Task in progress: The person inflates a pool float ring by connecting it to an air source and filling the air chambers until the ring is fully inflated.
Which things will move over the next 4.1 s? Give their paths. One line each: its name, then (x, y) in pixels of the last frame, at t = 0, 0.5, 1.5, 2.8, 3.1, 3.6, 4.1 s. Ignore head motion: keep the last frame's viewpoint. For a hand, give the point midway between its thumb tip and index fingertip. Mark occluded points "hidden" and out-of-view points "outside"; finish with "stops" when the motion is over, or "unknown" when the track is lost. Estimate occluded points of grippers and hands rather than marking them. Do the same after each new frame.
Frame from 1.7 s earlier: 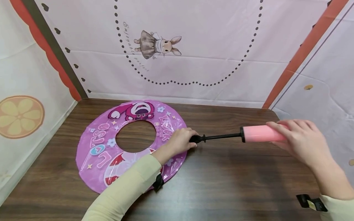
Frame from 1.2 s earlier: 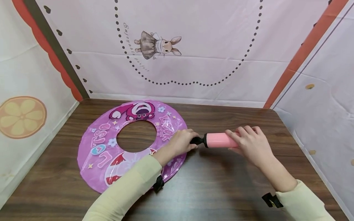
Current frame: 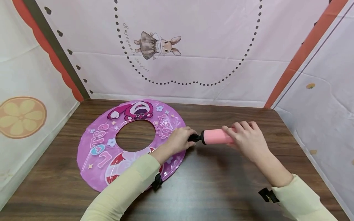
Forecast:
pink hand air pump: (216, 137) (255, 134) (233, 138) (246, 135) (240, 135) (217, 137) (256, 132)
right hand: (225, 136) (264, 134) (245, 136) (256, 134) (248, 134) (225, 137) (264, 133)

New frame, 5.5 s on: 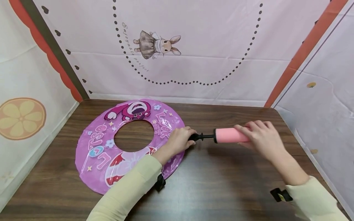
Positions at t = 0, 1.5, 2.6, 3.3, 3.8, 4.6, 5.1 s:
pink hand air pump: (228, 136) (216, 135) (217, 136) (252, 132) (215, 136) (233, 135) (217, 136)
right hand: (236, 135) (223, 135) (225, 136) (259, 133) (221, 137) (242, 134) (225, 136)

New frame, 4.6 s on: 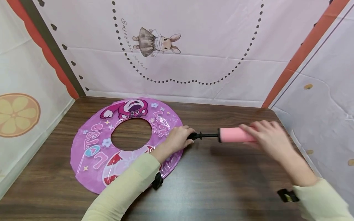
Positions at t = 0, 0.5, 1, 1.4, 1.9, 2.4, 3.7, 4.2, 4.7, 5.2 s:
pink hand air pump: (232, 135) (216, 136) (247, 132) (214, 135) (240, 133) (220, 134) (212, 134) (238, 130) (218, 133) (217, 134)
right hand: (241, 134) (225, 136) (248, 132) (222, 134) (250, 132) (227, 133) (220, 133) (246, 131) (228, 133) (223, 134)

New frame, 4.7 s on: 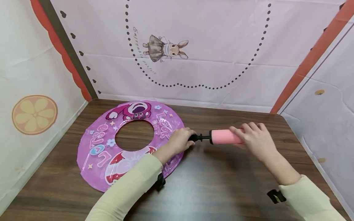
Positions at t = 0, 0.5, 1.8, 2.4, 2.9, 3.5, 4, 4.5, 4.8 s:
pink hand air pump: (223, 137) (222, 138) (232, 136) (228, 136) (217, 136) (238, 136) (215, 136) (251, 132) (225, 136)
right hand: (233, 137) (228, 138) (242, 136) (239, 134) (225, 137) (246, 136) (222, 136) (258, 134) (233, 136)

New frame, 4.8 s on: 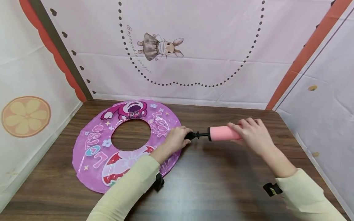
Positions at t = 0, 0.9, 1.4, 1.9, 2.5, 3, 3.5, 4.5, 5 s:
pink hand air pump: (222, 133) (246, 129) (213, 134) (227, 133) (215, 131) (223, 134) (231, 133) (250, 130) (213, 134)
right hand: (230, 133) (251, 131) (220, 133) (236, 133) (224, 130) (230, 134) (242, 132) (257, 131) (220, 134)

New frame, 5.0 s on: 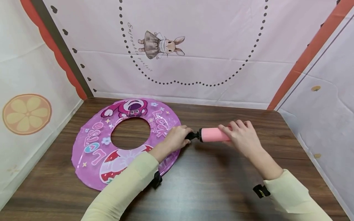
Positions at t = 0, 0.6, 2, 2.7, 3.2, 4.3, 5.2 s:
pink hand air pump: (213, 134) (235, 134) (247, 133) (210, 134) (246, 131) (234, 132) (213, 133)
right hand: (220, 134) (244, 134) (252, 134) (217, 135) unknown

